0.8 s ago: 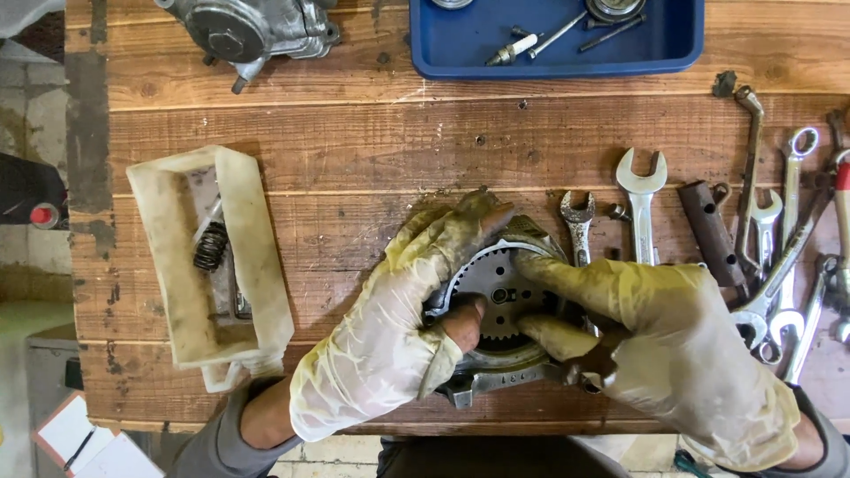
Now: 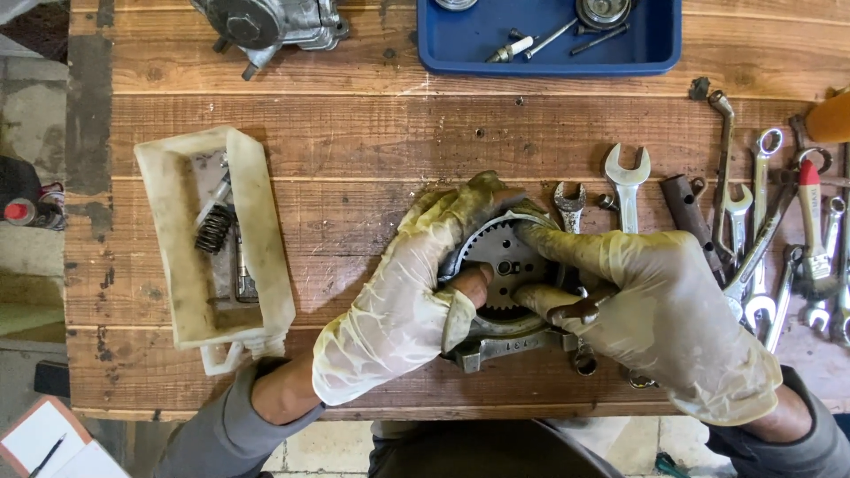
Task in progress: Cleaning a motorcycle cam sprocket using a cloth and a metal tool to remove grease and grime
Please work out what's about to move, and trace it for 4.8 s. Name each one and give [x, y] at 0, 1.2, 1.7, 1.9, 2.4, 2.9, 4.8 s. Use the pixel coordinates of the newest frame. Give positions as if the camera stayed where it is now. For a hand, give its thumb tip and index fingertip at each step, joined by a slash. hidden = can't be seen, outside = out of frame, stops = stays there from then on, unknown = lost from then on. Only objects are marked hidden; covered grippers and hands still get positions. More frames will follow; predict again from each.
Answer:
toothed steel cam sprocket: [506, 270] [505, 271] [520, 275] [515, 273] [512, 272] [505, 296] [496, 274]
finned aluminium cylinder head: [502, 327] [508, 327] [532, 323] [526, 320] [521, 319] [502, 345] [490, 338]
slim metal hand tool: [579, 311] [563, 312] hidden hidden hidden [543, 303] [518, 306]
left hand: [474, 276]/[510, 191] [507, 261]/[530, 195] [528, 274]/[527, 198] [523, 277]/[520, 203] [489, 254]/[481, 183] [478, 265]/[510, 210] [479, 269]/[502, 209]
right hand: [531, 301]/[530, 231] [543, 308]/[524, 231] [704, 203]/[705, 156] [631, 219]/[636, 186] [650, 224]/[652, 188] [532, 312]/[515, 272] [538, 283]/[516, 284]

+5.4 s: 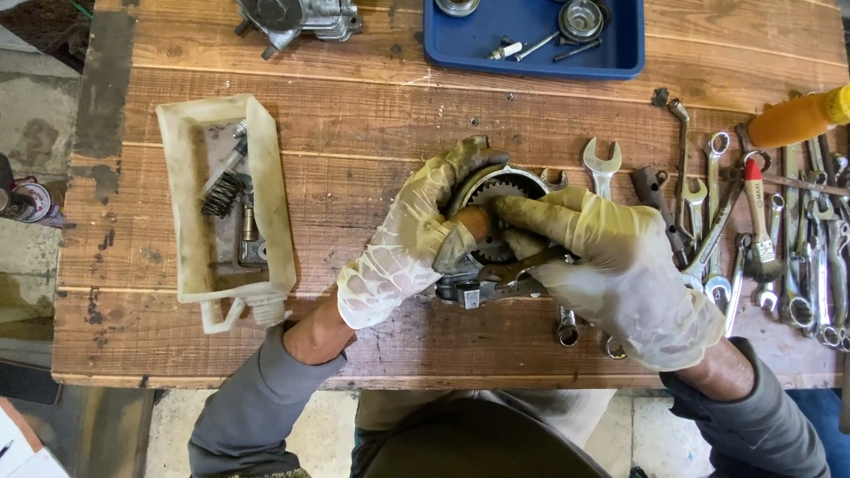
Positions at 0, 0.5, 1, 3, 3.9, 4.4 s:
right hand: [519, 250]/[512, 203] [518, 247]/[509, 205] [522, 255]/[520, 188] [520, 261]/[528, 197] [556, 209]/[521, 211] [517, 269]/[517, 223]

